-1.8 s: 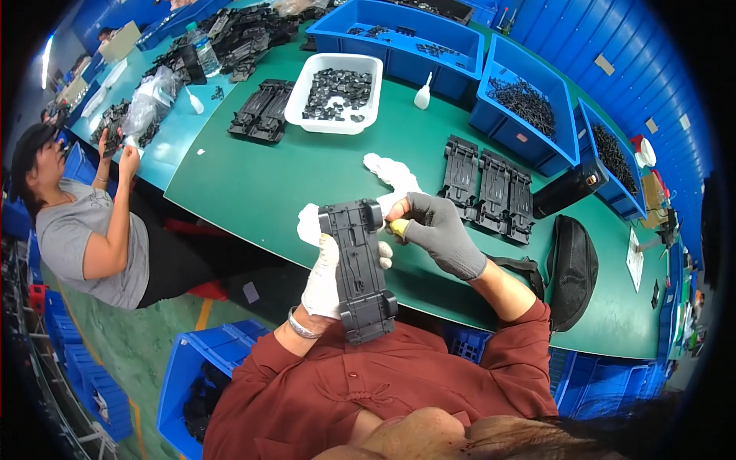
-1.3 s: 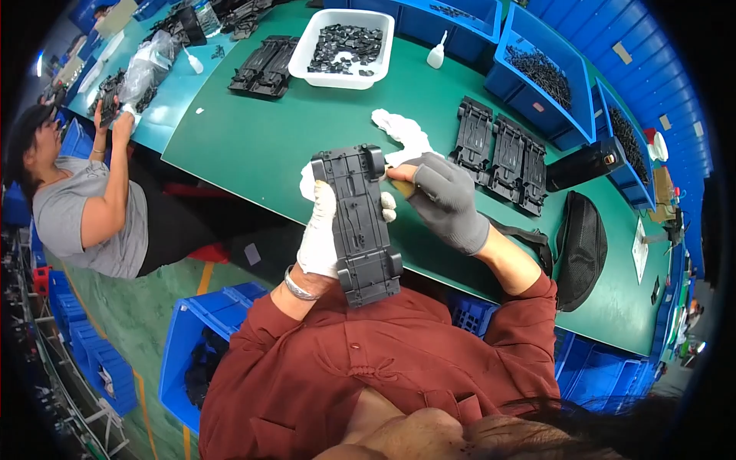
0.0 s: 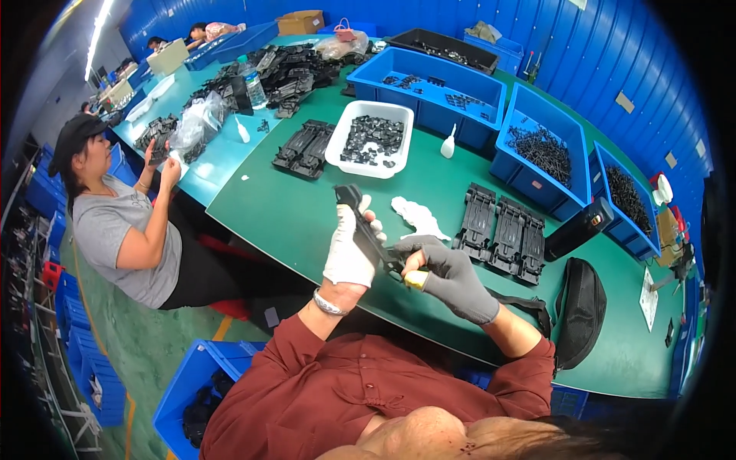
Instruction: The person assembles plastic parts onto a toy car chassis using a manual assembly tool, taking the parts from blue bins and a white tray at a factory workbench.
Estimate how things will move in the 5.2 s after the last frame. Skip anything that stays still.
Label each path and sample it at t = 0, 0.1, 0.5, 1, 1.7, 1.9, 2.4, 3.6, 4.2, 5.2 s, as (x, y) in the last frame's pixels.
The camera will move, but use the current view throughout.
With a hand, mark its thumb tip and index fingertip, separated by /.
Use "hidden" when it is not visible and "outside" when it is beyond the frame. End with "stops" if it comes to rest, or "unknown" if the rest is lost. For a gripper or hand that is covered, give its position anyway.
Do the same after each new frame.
black toy car chassis: (368, 233) (373, 232) (396, 227) (371, 260) (355, 283) (355, 284) (360, 270) (395, 303) (370, 287) (286, 254)
left hand: (338, 205)/(368, 202) (345, 205)/(369, 203) (349, 218)/(380, 207) (324, 232)/(387, 225) (312, 248)/(374, 250) (307, 251)/(368, 246) (310, 263)/(352, 229) (341, 260)/(394, 289) (342, 296)/(388, 307) (269, 277)/(313, 253)
right hand: (412, 280)/(409, 276) (412, 284)/(409, 278) (428, 256)/(426, 255) (406, 273)/(403, 277) (413, 260)/(404, 256) (413, 261)/(404, 257) (402, 280)/(399, 282) (432, 291)/(429, 282) (406, 252)/(402, 245) (390, 264)/(390, 264)

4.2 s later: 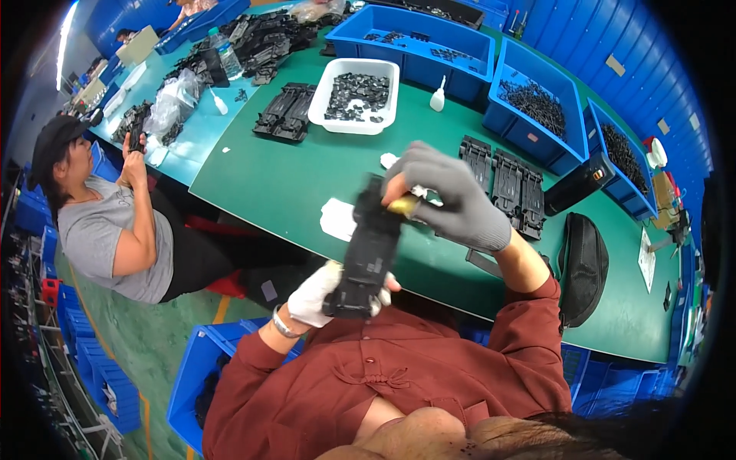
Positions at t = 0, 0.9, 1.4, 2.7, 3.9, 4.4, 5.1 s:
black toy car chassis: (368, 248) (274, 223) (270, 222) (273, 223) stops
small black plastic part: hidden hidden (376, 228) (360, 218) stops
left hand: (339, 261)/(388, 268) (259, 250)/(302, 218) (255, 250)/(298, 216) (259, 248)/(306, 218) (262, 246)/(305, 218) stops
right hand: (404, 207)/(399, 200) (385, 223)/(384, 223) (389, 233)/(387, 227) (376, 219)/(368, 214) (376, 220)/(368, 214) (368, 229)/(357, 219) (373, 221)/(360, 214)

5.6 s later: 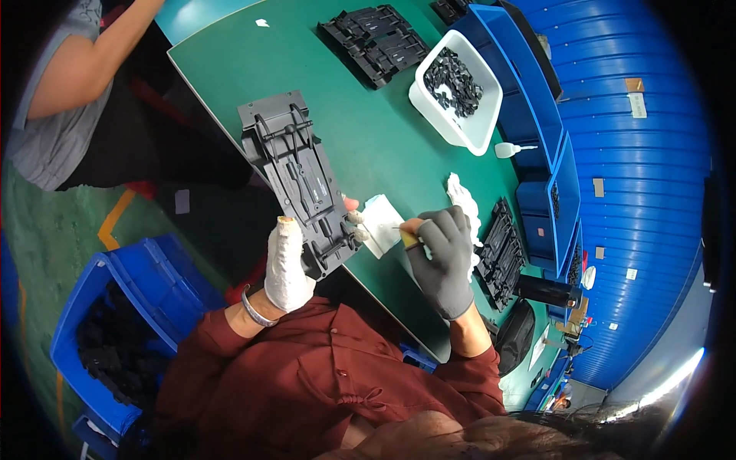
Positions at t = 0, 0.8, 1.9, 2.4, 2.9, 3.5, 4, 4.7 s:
black toy car chassis: (301, 186) (299, 183) (334, 202) (355, 217) (373, 235) (384, 242) stops
small black plastic part: (396, 228) (394, 216) (401, 248) (394, 267) (402, 297) stops
left hand: (279, 212)/(340, 195) (278, 209)/(334, 190) (284, 209)/(360, 203) (312, 233)/(376, 227) (328, 265)/(384, 255) (351, 275)/(402, 266) (359, 280)/(403, 271) (360, 283)/(402, 273)
right hand: (411, 238)/(411, 230) (410, 217)/(405, 213) (415, 262)/(418, 251) (405, 274)/(418, 268) (407, 298)/(416, 298) stops

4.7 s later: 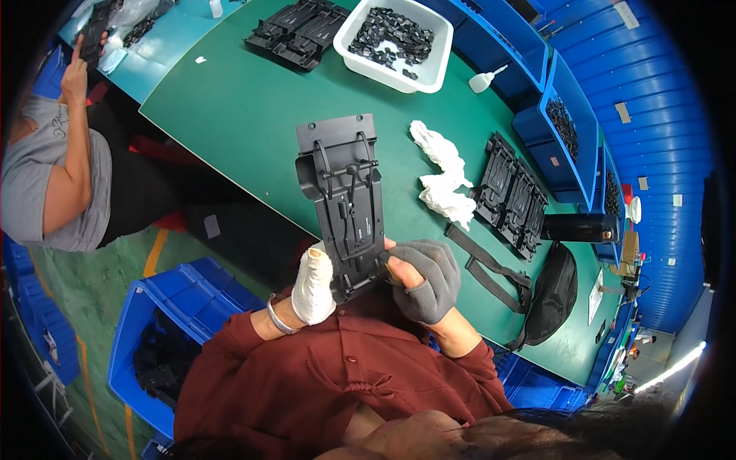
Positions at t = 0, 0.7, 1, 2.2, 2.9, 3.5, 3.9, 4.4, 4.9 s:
black toy car chassis: (345, 207) (347, 208) (349, 208) (354, 211) (356, 209) (363, 195) (372, 188) (382, 187) (381, 188)
left hand: (312, 248)/(381, 235) (313, 250)/(381, 238) (314, 249)/(381, 237) (324, 253)/(379, 240) (321, 235)/(368, 224) (322, 192)/(366, 177) (334, 175)/(383, 180) (337, 176)/(389, 180) (340, 182)/(385, 175)
right hand: (393, 262)/(395, 260) (388, 261)/(392, 257) (390, 264)/(393, 256) (394, 259)/(392, 249) (393, 262)/(391, 249) (409, 247)/(407, 233) (419, 234)/(414, 216) (423, 232)/(426, 225) (420, 245)/(418, 224)

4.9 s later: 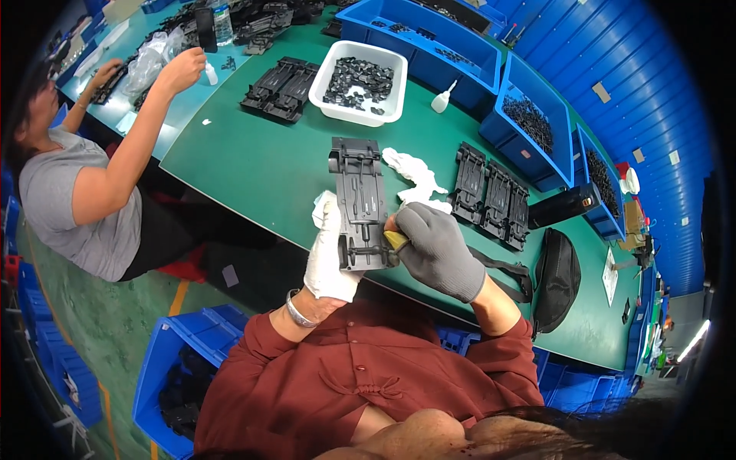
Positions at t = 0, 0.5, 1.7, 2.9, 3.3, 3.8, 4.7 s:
black toy car chassis: (360, 205) (362, 204) (254, 182) (266, 188) (277, 189) (283, 195) (373, 200)
small black plastic part: hidden hidden hidden hidden hidden (360, 84) (408, 194)
left hand: (327, 205)/(363, 195) (324, 202)/(362, 194) (228, 200)/(268, 179) (239, 205)/(282, 184) (246, 209)/(297, 192) (250, 214)/(304, 201) (340, 211)/(394, 201)
right hand: (403, 247)/(394, 228) (401, 236)/(399, 229) (408, 187)/(403, 184) (371, 102)/(363, 103) (371, 95)/(366, 95) (368, 88)/(362, 85) (418, 192)/(415, 190)

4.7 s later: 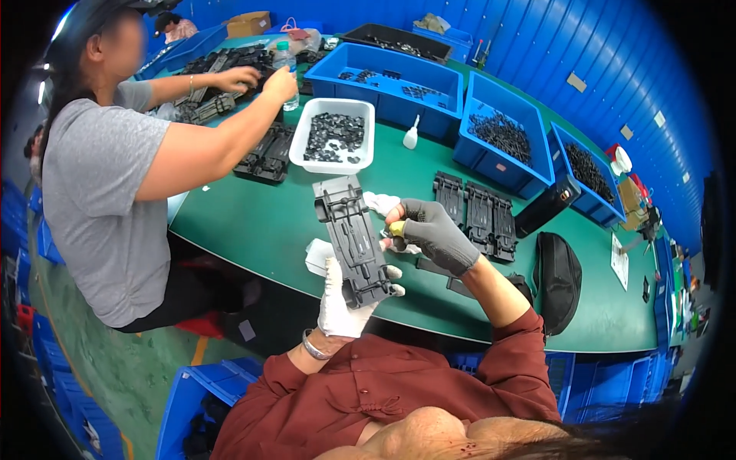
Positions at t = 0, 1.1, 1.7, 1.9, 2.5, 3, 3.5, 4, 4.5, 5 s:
black toy car chassis: (353, 240) (372, 249) (373, 252) (373, 253) (368, 253) (368, 254) (366, 256) (286, 256) (258, 258) (257, 258)
small black plastic part: (384, 230) (397, 250) (399, 256) (399, 260) (400, 263) (398, 259) (395, 262) (368, 270) (347, 264) (340, 263)
left hand: (324, 255)/(374, 239) (343, 265)/(386, 251) (352, 272)/(389, 259) (352, 271)/(390, 261) (343, 267)/(386, 256) (348, 269)/(383, 257) (347, 276)/(380, 259) (265, 277)/(306, 253) (241, 285)/(281, 255) (240, 285)/(287, 258)
right hand: (393, 227)/(390, 225) (412, 257)/(404, 251) (411, 263)/(409, 254) (412, 267)/(413, 262) (412, 264)/(409, 267) (410, 258)/(403, 260) (407, 266)/(406, 264) (386, 275)/(378, 267) (363, 266)/(354, 258) (359, 269)/(343, 258)

